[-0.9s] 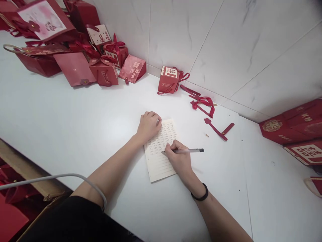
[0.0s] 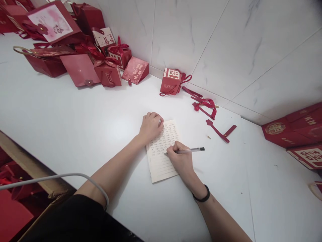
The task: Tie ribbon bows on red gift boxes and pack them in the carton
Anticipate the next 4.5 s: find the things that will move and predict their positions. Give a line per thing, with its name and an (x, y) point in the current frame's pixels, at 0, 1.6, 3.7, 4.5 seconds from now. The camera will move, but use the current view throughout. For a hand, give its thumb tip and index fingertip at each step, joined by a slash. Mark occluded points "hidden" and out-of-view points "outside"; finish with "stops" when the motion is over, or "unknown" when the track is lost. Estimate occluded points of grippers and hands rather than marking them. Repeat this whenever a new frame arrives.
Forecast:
pen with black cap: (186, 151) (189, 142) hidden (193, 147)
left hand: (160, 123)/(163, 123) (176, 84)/(164, 69) outside outside
right hand: (171, 148)/(180, 154) (177, 134)/(179, 142) unknown

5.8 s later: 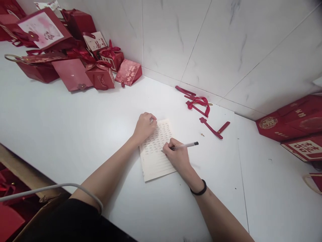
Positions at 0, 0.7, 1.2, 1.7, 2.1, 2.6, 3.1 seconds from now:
pen with black cap: (181, 147) (184, 145) (189, 142) (194, 140) (190, 139) (189, 139) (192, 138)
small red gift box with ribbon bow: (101, 77) (101, 77) (101, 77) (101, 77) (101, 77) (96, 72) (129, 107)
left hand: (153, 122)/(157, 122) (153, 121)/(157, 122) (153, 121)/(157, 122) (128, 114)/(130, 108) (112, 92)/(92, 80) (106, 73)/(85, 66) (118, 119)/(117, 102)
right hand: (166, 144)/(174, 151) (169, 143)/(177, 150) (173, 140)/(180, 148) (176, 130)/(178, 141) (174, 130)/(176, 140) stops

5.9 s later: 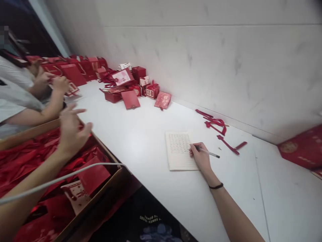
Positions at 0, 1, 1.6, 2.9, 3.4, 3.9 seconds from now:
plain red flap box: (130, 99) (130, 99) (130, 99) (130, 99) (128, 99) (137, 97)
right hand: (190, 143)/(193, 146) (190, 148)/(196, 154) (192, 148)/(198, 154) (197, 140)/(196, 144) unknown

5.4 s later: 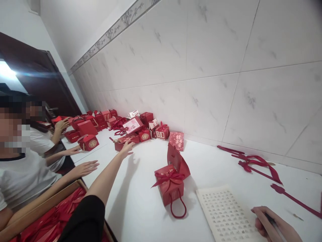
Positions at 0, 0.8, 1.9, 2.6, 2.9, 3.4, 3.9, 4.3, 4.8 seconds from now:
pen with black cap: (272, 222) (274, 229) (277, 239) outside outside outside outside outside outside
red floral box with gold handle: (126, 142) (131, 146) (175, 177) (236, 205) (271, 236) outside outside outside outside
left hand: (134, 143)/(132, 140) (130, 146)/(131, 146) (166, 180)/(170, 181) (221, 192)/(227, 194) (259, 231)/(252, 223) (258, 228)/(249, 213) (252, 227)/(240, 222) (261, 239)/outside (243, 235)/(272, 235)
right hand: (252, 209)/(249, 211) (250, 208)/(251, 215) (264, 217)/(263, 222) outside/(270, 235) outside/(288, 233) outside outside/(261, 240) outside outside

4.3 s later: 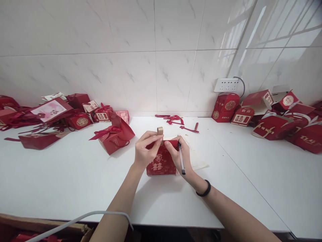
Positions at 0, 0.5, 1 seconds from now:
left hand: (159, 140)/(164, 137) (154, 146)/(163, 135) (159, 141)/(163, 136)

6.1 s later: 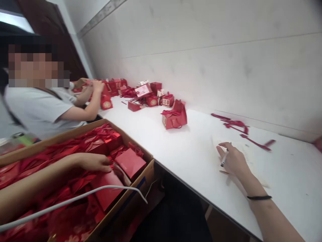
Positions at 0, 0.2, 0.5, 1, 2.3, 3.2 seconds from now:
pen with black cap: (224, 158) (223, 159) (205, 162) (235, 150) (240, 149) (240, 150)
lined paper notepad: (227, 161) (227, 161) (211, 151) (204, 153) stops
left hand: (116, 160)/(116, 161) (141, 141)/(140, 140) (192, 140)/(191, 138) (204, 136)/(202, 136) (205, 139)/(203, 136) (205, 139)/(202, 136)
right hand: (217, 149)/(218, 149) (217, 152)/(217, 152) (198, 153)/(198, 151) (224, 138)/(217, 145) (219, 148)/(228, 154) (221, 150)/(228, 154)

